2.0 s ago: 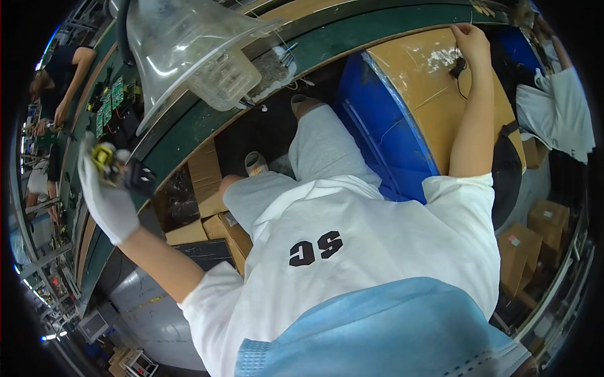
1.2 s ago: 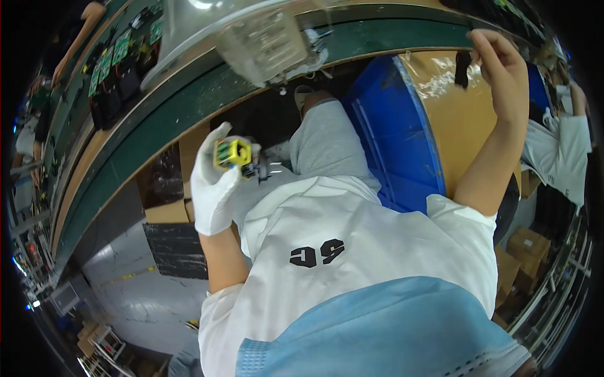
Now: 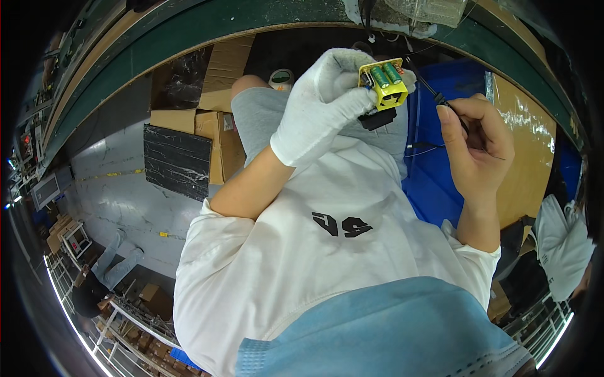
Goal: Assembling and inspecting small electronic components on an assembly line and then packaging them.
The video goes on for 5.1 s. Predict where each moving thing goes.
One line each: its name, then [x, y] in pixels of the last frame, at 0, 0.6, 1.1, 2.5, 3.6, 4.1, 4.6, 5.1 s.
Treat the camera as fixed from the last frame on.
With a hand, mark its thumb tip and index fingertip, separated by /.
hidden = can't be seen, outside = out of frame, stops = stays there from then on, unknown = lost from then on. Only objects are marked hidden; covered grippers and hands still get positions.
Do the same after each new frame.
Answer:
green circuit board with yellow transformer and black plug housing: [382, 90] [385, 89] [381, 87] hidden hidden [404, 49] [380, 58] outside
small bundled black cable: [455, 115] [453, 128] [441, 104] [476, 71] [475, 67] [472, 62] [417, 52] outside
thin silver solder wire: [425, 151] [422, 154] [422, 151] [429, 114] [425, 111] [424, 108] [419, 141] hidden
left hand: [370, 98]/[366, 62] [378, 103]/[367, 65] [378, 86]/[365, 49] unknown
right hand: [437, 113]/[444, 114] [433, 112]/[441, 112] [418, 105]/[422, 99] [446, 50]/[454, 53] [435, 44]/[440, 41] [433, 41]/[439, 38] [469, 84]/[459, 91] [368, 163]/[363, 167]

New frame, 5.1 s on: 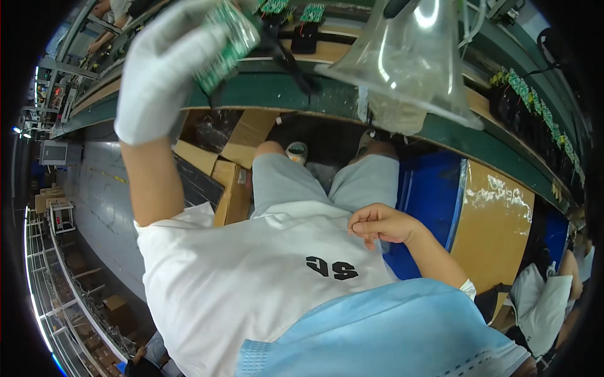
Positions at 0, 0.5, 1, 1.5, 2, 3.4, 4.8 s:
green circuit board with yellow transformer and black plug housing: [226, 47] hidden hidden hidden hidden outside outside
small bundled black cable: [294, 71] hidden hidden hidden hidden outside outside
thin silver solder wire: hidden hidden hidden hidden [380, 194] hidden [375, 151]
left hand: [225, 33]/[235, 6] outside outside [214, 93]/[224, 73] [298, 184]/[305, 176] [378, 126]/[377, 127] [370, 165]/[371, 167]
right hand: [356, 228]/[351, 231] [374, 203]/[370, 205] [369, 184]/[364, 185] [383, 172]/[377, 169] [388, 149]/[388, 143] [380, 138]/[382, 132] [373, 156]/[365, 154]

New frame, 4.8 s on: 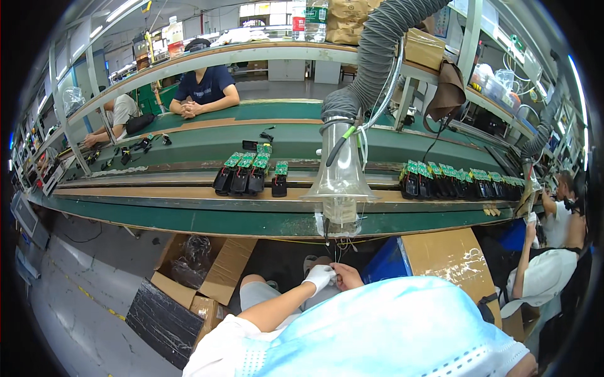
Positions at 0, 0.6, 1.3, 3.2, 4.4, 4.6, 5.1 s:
clear plastic bag of black cables: [344, 71] [198, 259] hidden [215, 251] [172, 268] [161, 278] [216, 331]
left hand: [335, 273]/[336, 276] [258, 288]/[260, 284] [285, 272]/[290, 273] [180, 315]/[170, 313] [176, 325]/[173, 324] [170, 315]/[159, 311] outside/[162, 362]
right hand: [336, 266]/[330, 267] [346, 270]/[344, 273] [330, 300]/[324, 290] [211, 225]/[210, 221] [195, 249]/[195, 249] [188, 267]/[190, 269] [188, 350]/[209, 347]

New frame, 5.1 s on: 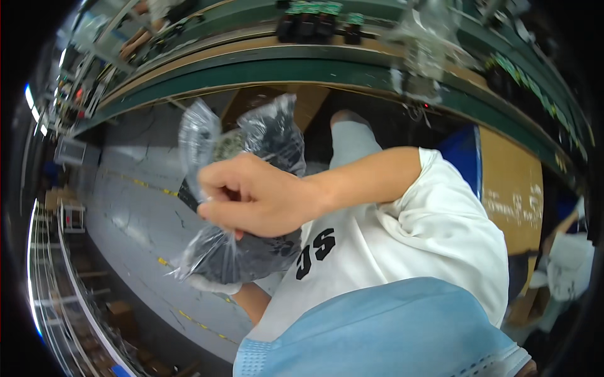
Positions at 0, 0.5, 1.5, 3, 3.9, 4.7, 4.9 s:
clear plastic bag of black cables: [250, 188] [494, 182] [510, 196] [516, 201] [514, 204] [529, 206] [527, 209]
left hand: [204, 253]/[198, 235] [379, 165]/[377, 115] [402, 188]/[411, 184] [545, 196]/[542, 191] [542, 187]/[549, 188] [528, 221]/[530, 220] [522, 211]/[524, 208]

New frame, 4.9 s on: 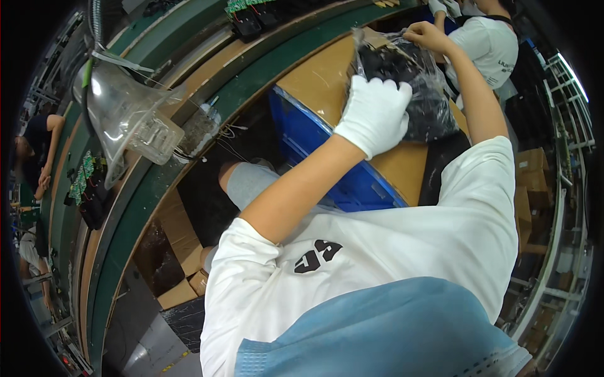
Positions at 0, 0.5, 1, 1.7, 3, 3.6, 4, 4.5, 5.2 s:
clear plastic bag of black cables: [401, 85] [396, 86] [402, 94] [384, 96] [392, 109] [375, 106] [370, 102] [374, 76] [375, 89]
left hand: [398, 107]/[396, 102] [405, 99]/[403, 102] [390, 108]/[390, 109] [424, 113]/[418, 112] [339, 79]/[355, 82] [320, 72]/[320, 74] [302, 65]/[304, 73] [309, 44]/[311, 56] [320, 91]/[332, 97]
right hand: [405, 35]/[410, 39] [424, 47]/[421, 53] [436, 44]/[432, 45] [443, 61]/[437, 62] [439, 23]/[425, 14] [441, 75]/[437, 66] [374, 181]/[380, 188] [443, 80]/[432, 91] [441, 106]/[437, 96]

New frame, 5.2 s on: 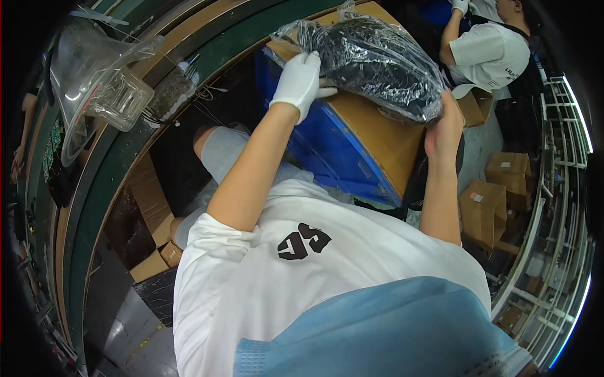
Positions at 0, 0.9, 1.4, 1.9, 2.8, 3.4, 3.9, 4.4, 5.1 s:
clear plastic bag of black cables: [376, 64] [377, 48] [375, 60] [380, 56] [377, 61] [375, 70] [381, 56] [380, 66] [358, 68]
left hand: [315, 57]/[327, 65] [326, 27]/[337, 28] [330, 61]/[322, 52] [343, 42]/[335, 31] [304, 46]/[303, 49] [313, 72]/[297, 66] [360, 65]/[328, 48] [314, 70]/[302, 44] [368, 96]/[368, 92]
right hand: [443, 95]/[439, 84] [421, 53]/[423, 52] [388, 20]/[391, 23] [403, 7]/[408, 8] [343, 58]/[348, 56] [452, 93]/[458, 72] [438, 72]/[442, 66] [441, 101]/[442, 97] [392, 134]/[395, 122]

